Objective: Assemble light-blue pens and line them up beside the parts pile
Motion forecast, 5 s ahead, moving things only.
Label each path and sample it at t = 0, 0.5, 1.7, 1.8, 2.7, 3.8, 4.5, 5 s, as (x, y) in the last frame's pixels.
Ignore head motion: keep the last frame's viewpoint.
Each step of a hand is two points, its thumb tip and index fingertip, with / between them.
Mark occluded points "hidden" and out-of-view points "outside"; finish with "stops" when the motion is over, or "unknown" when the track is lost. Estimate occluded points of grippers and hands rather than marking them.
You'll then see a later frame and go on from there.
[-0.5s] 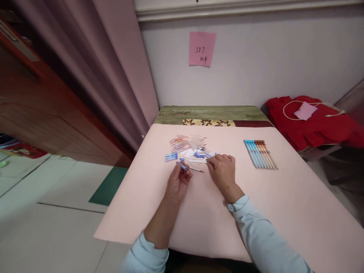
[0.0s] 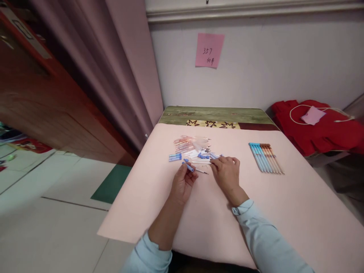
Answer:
light-blue pen grip section: (189, 167) (189, 166) (188, 166) (189, 166) (189, 165) (205, 180) (188, 164) (190, 165)
white pen refill: (200, 162) (200, 161) (199, 162) (200, 162) (200, 162) (210, 187) (193, 166) (195, 169)
left hand: (186, 164)/(189, 164) (187, 164)/(190, 164) (188, 165)/(190, 164) (188, 165)/(190, 164) (189, 165)/(191, 164) (207, 178)/(211, 182) (186, 165)/(189, 164) (189, 166)/(192, 166)
right hand: (212, 163)/(211, 163) (211, 164)/(210, 164) (211, 164)/(210, 164) (211, 164)/(209, 164) (211, 164)/(211, 167) (210, 172)/(211, 176) (226, 173)/(231, 175) (221, 162)/(219, 160)

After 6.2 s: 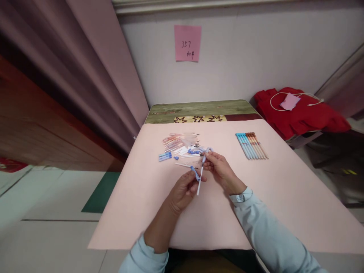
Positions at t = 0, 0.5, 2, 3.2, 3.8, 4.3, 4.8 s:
light-blue pen grip section: (195, 173) (194, 172) (178, 165) (174, 165) stops
white pen refill: (200, 180) (199, 179) (190, 162) (185, 165) hidden hidden hidden
light-blue pen barrel: (206, 155) (202, 157) (202, 160) (198, 165) (196, 167) (196, 169) (191, 169)
left hand: (196, 171)/(200, 176) (195, 171)/(199, 174) (179, 163)/(182, 163) (177, 163)/(179, 162) (180, 163)/(180, 163) (180, 164)/(182, 164) (177, 163)/(178, 164)
right hand: (205, 153)/(204, 156) (202, 158)/(204, 164) (198, 164)/(199, 160) (194, 168)/(196, 164) (194, 168)/(194, 167) (193, 169)/(194, 169) (190, 172)/(192, 168)

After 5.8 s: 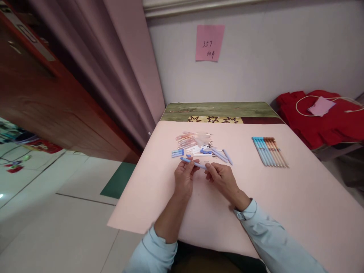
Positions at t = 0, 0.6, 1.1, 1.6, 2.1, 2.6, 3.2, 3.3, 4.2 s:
light-blue pen grip section: (187, 160) (188, 162) (195, 157) (194, 160) (197, 162) (197, 163) (194, 163) (194, 163) (213, 155)
light-blue pen barrel: (202, 167) (201, 168) (206, 167) (206, 170) (208, 173) (206, 174) (204, 172) (205, 173) (218, 166)
left hand: (194, 161)/(191, 159) (195, 163)/(192, 161) (200, 161)/(201, 161) (202, 164)/(202, 165) (204, 169)/(204, 170) (202, 168)/(203, 171) (202, 167)/(203, 169) (202, 167)/(203, 168) (188, 156)/(193, 155)
right hand: (206, 166)/(207, 175) (205, 169)/(205, 176) (208, 169)/(210, 172) (205, 172)/(208, 175) (204, 174)/(207, 173) (204, 175)/(206, 174) (203, 174)/(204, 174) (203, 174)/(205, 172) (217, 165)/(217, 167)

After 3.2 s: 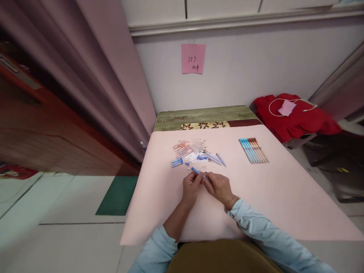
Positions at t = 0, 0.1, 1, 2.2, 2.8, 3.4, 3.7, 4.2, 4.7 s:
light-blue pen grip section: (195, 171) (196, 170) (211, 161) (201, 166) (201, 165) (202, 166) (202, 166) (222, 153) (244, 142)
light-blue pen barrel: (205, 177) (207, 177) (222, 169) (214, 174) (214, 174) (216, 173) (215, 173) (237, 161) (254, 148)
blue pen cap: (187, 164) (187, 164) hidden (192, 161) (195, 160) (197, 163) (197, 163) (217, 147) (241, 136)
left hand: (203, 174)/(204, 175) (203, 174)/(204, 174) (189, 165)/(193, 163) (194, 159)/(192, 159) (196, 159)/(193, 157) (200, 160)/(197, 160) (201, 160)/(197, 159) (204, 162)/(199, 156) (198, 178)/(197, 175)
right hand: (205, 180)/(205, 179) (204, 179)/(205, 177) (215, 170)/(215, 171) (212, 178)/(212, 179) (211, 177)/(212, 178) (211, 176)/(209, 176) (209, 175)/(209, 171) (230, 166)/(229, 166) (249, 151)/(249, 154)

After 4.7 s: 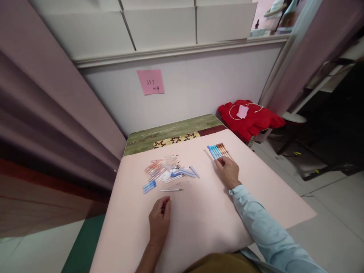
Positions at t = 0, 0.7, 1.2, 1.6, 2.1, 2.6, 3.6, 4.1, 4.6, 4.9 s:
light-blue pen grip section: (150, 190) (150, 190) (150, 190) (150, 190) (150, 190) (150, 190) (152, 190) (152, 190) (158, 195) (155, 199)
left hand: (170, 202)/(170, 199) (170, 201)/(171, 199) (170, 202)/(172, 200) (171, 203)/(172, 200) (173, 193)/(174, 191) (173, 194)/(176, 194) (151, 194)/(152, 192) (153, 194)/(155, 192) (158, 195)/(158, 193) (155, 200)/(156, 196)
right hand: (217, 160)/(218, 163) (215, 158)/(217, 160) (210, 159)/(214, 161) (197, 172)/(198, 174) (190, 183)/(190, 183) (190, 183)/(191, 183) (192, 180)/(192, 179) stops

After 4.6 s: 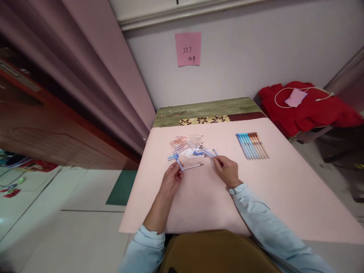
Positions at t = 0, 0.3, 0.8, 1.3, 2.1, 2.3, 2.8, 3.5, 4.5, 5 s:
white pen refill: (193, 166) (193, 166) (193, 166) (193, 167) (200, 171) stops
right hand: (215, 160)/(214, 159) (215, 160)/(214, 160) (214, 161)/(214, 160) (206, 165)/(205, 163) (207, 170)/(207, 171) (207, 171)/(207, 170) (207, 172)/(206, 172) (220, 162)/(219, 162) (217, 166)/(215, 165) (196, 164)/(195, 163)

